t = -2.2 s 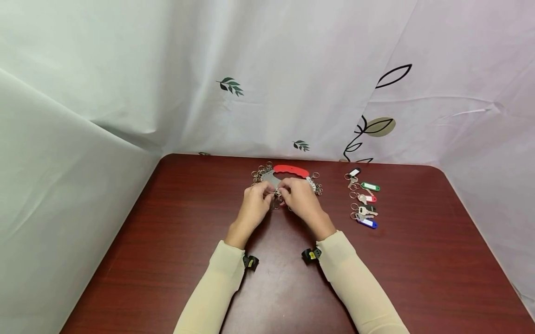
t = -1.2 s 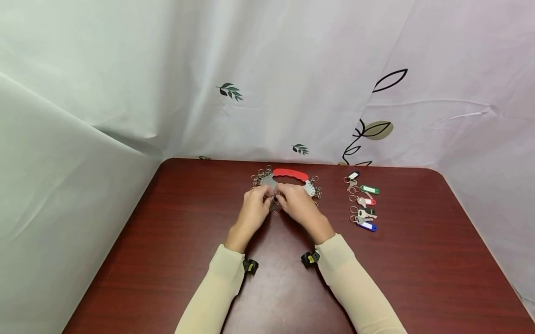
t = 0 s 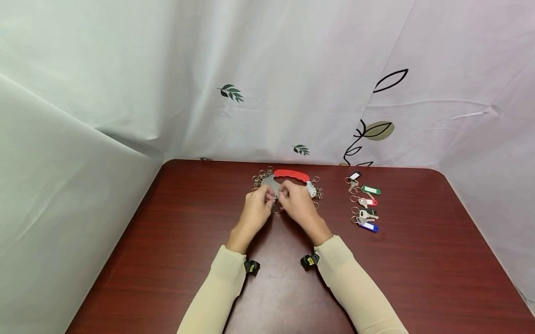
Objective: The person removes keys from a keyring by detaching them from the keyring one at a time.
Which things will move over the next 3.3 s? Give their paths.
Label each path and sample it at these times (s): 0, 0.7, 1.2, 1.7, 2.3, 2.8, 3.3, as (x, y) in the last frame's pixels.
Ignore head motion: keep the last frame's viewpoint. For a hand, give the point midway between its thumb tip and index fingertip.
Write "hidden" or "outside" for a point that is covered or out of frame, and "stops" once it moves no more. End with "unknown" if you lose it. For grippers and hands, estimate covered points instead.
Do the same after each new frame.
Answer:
key with small ring and red tag: (278, 201) (279, 209) (279, 209) (278, 206) (279, 202) (285, 197) (288, 187)
right hand: (277, 192) (275, 197) (272, 198) (276, 195) (278, 194) (283, 188) (286, 176)

